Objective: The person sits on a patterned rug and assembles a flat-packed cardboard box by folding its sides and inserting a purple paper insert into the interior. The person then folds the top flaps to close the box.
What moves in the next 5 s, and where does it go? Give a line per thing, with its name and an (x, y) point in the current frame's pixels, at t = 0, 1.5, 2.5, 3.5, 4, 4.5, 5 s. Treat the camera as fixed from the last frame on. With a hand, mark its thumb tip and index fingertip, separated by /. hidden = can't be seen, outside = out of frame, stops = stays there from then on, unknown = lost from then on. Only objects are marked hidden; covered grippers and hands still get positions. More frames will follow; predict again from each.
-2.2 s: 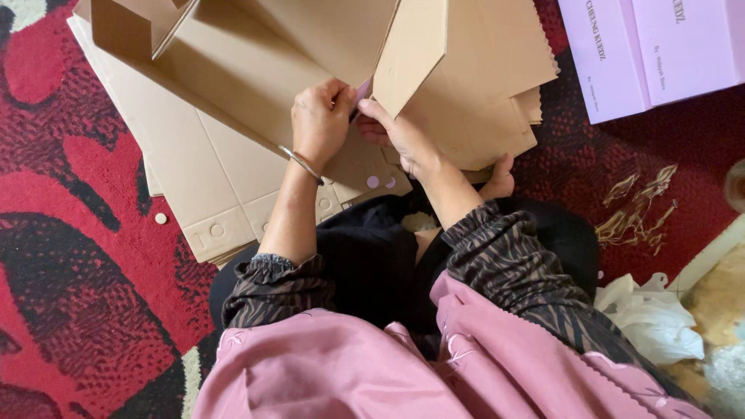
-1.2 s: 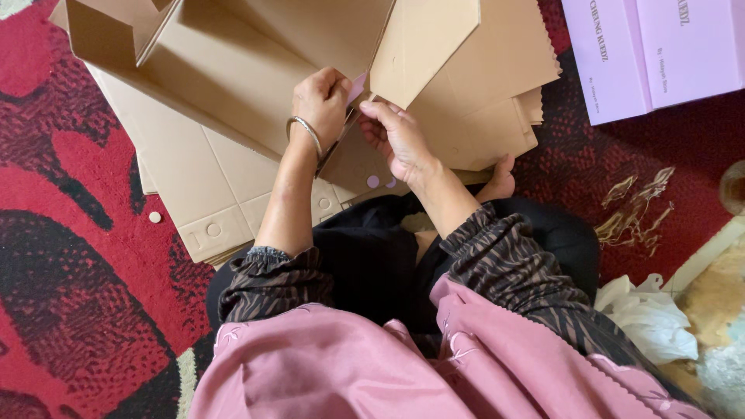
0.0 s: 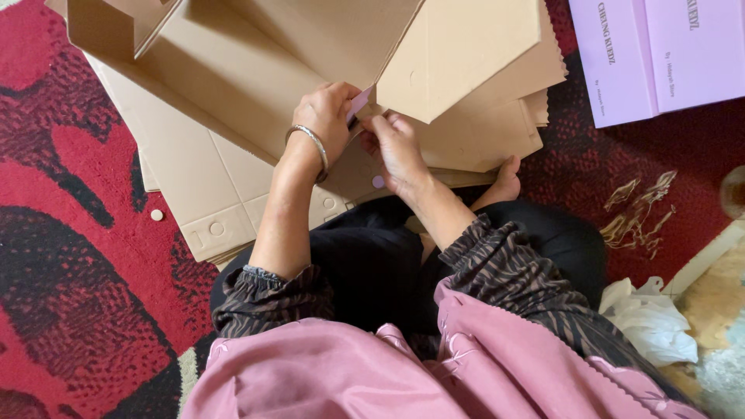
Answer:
purple and brown cardboard box: (297, 64) (286, 71) (279, 76) (279, 73) (293, 78) stops
left hand: (345, 101)/(357, 94) (345, 120)/(353, 99) (346, 114)/(352, 108) (344, 116)/(344, 125) (348, 114)/(351, 117) (352, 117)/(356, 113) (352, 120)/(356, 112)

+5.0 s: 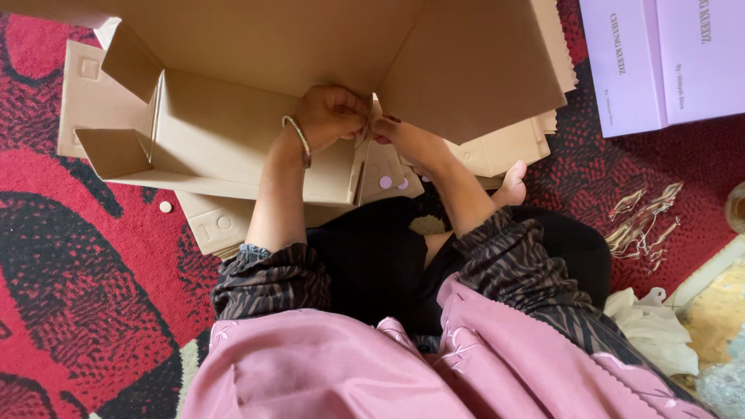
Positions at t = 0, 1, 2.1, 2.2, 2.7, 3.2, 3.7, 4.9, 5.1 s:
purple and brown cardboard box: (309, 76) (310, 73) (355, 46) (362, 45) (351, 49) (349, 46) (344, 41) (390, 30) (395, 26)
left hand: (360, 120)/(365, 113) (362, 117)/(367, 108) (369, 125)/(368, 119) (364, 119)/(369, 116) (367, 126)/(371, 114) (365, 120)/(365, 115) (370, 118)/(369, 115) (287, 74)/(224, 109) (293, 70)/(226, 101)
right hand: (373, 122)/(372, 128) (377, 123)/(394, 112) (388, 112)/(387, 106) (392, 112)/(385, 106) (388, 111)/(387, 113) (386, 113)/(377, 106) (386, 115)/(375, 100) (498, 63)/(498, 6) (508, 59)/(502, 11)

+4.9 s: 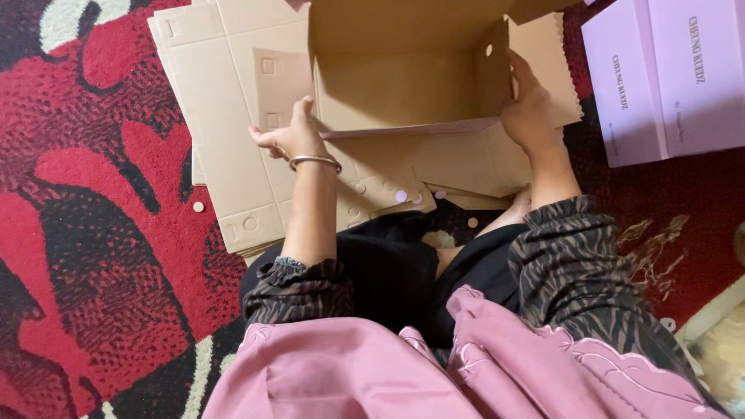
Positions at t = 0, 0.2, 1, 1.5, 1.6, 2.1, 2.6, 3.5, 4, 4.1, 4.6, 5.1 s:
purple and brown cardboard box: (410, 64) (415, 60) (413, 62) (390, 60) (379, 57) (310, 87) (296, 69) (356, 80) (322, 78) (323, 76) (322, 77) (312, 72)
left hand: (314, 98)/(254, 126) (320, 94)/(256, 120) (369, 118)/(372, 98) (405, 130)/(400, 121) (407, 135)/(401, 125) (425, 134)/(415, 129) (409, 117)/(395, 112) (399, 141)/(396, 137) (393, 150)/(395, 148) (393, 153)/(397, 149) (389, 153)/(393, 149) (397, 143)/(389, 133)
right hand: (509, 97)/(509, 46) (519, 94)/(513, 51) (435, 136)/(440, 131) (440, 134)/(447, 131) (443, 123)/(451, 124) (427, 123)/(429, 80) (423, 134)/(449, 64) (431, 144)/(429, 140) (413, 139)/(414, 133) (412, 139)/(413, 133) (405, 136)/(406, 131) (404, 165)/(410, 153)

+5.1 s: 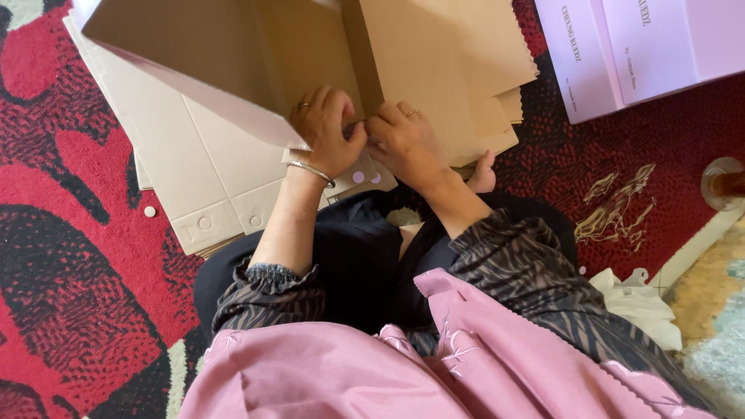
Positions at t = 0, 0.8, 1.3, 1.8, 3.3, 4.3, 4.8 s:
purple and brown cardboard box: (256, 58) (237, 62) (193, 113) (193, 118) (202, 123) (202, 128) (202, 110)
left hand: (357, 123)/(348, 114) (367, 105)/(365, 107) (375, 95)/(370, 98) (376, 94)/(379, 88) (379, 102)/(388, 90) (381, 95)/(380, 97) (386, 106)/(391, 98)
right hand: (367, 145)/(371, 132) (381, 129)/(379, 124) (392, 112)/(403, 108) (381, 117)/(385, 116) (405, 115)/(399, 119) (392, 121)/(392, 122) (393, 116)/(395, 120)

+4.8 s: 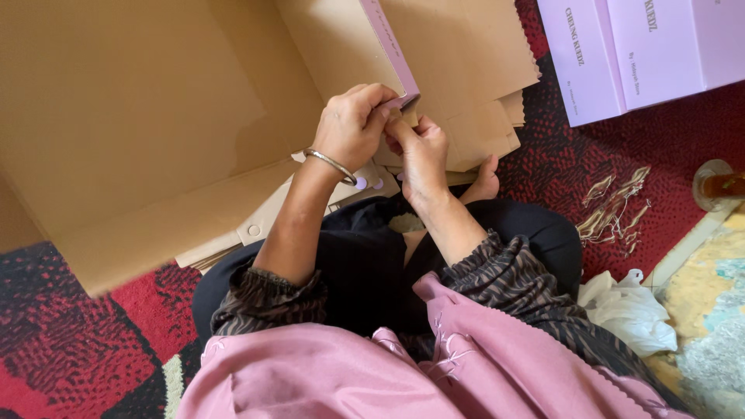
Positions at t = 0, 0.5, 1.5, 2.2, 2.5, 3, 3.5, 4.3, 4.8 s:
purple and brown cardboard box: (192, 111) (199, 131) (214, 137) (210, 127) (212, 121) (205, 115) (213, 122) (321, 70) (316, 69)
left hand: (386, 107)/(391, 99) (381, 95)/(379, 95) (383, 128)/(385, 104) (381, 133)/(374, 104) (386, 134)/(374, 116) (393, 125)/(385, 122) (391, 152)/(399, 147) (373, 160)/(370, 143) (372, 154)/(371, 147)
right hand: (391, 117)/(394, 121) (394, 121)/(391, 120) (388, 125)/(393, 126) (391, 137)/(382, 125) (410, 125)/(401, 117) (325, 16)/(342, 10) (419, 52)/(416, 29) (381, 167)/(386, 139) (385, 162)/(392, 150)

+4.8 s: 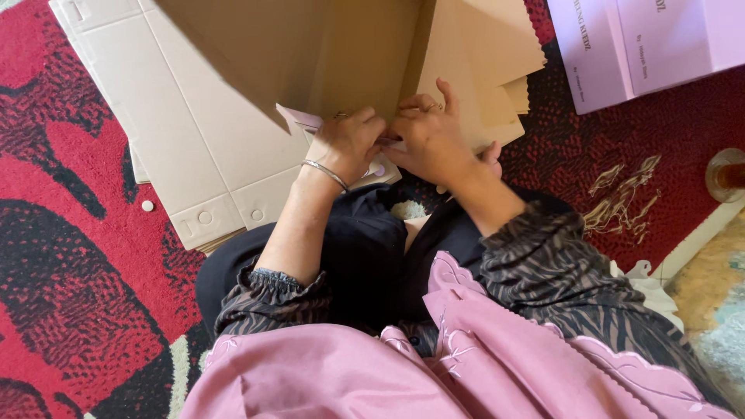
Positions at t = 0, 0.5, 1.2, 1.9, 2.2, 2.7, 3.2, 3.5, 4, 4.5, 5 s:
purple and brown cardboard box: (320, 58) (319, 61) (322, 62) (328, 68) (325, 69) (344, 67) (341, 69) (362, 68) (358, 65) (374, 63) (363, 62)
left hand: (376, 144)/(375, 136) (377, 146)/(377, 137) (379, 141)/(377, 137) (368, 143)/(368, 145) (369, 146)/(369, 151) (379, 151)/(384, 147) (375, 163)/(376, 154) (379, 160)/(375, 151) (381, 146)/(379, 145) (377, 142)/(371, 147) (378, 152)/(372, 141)

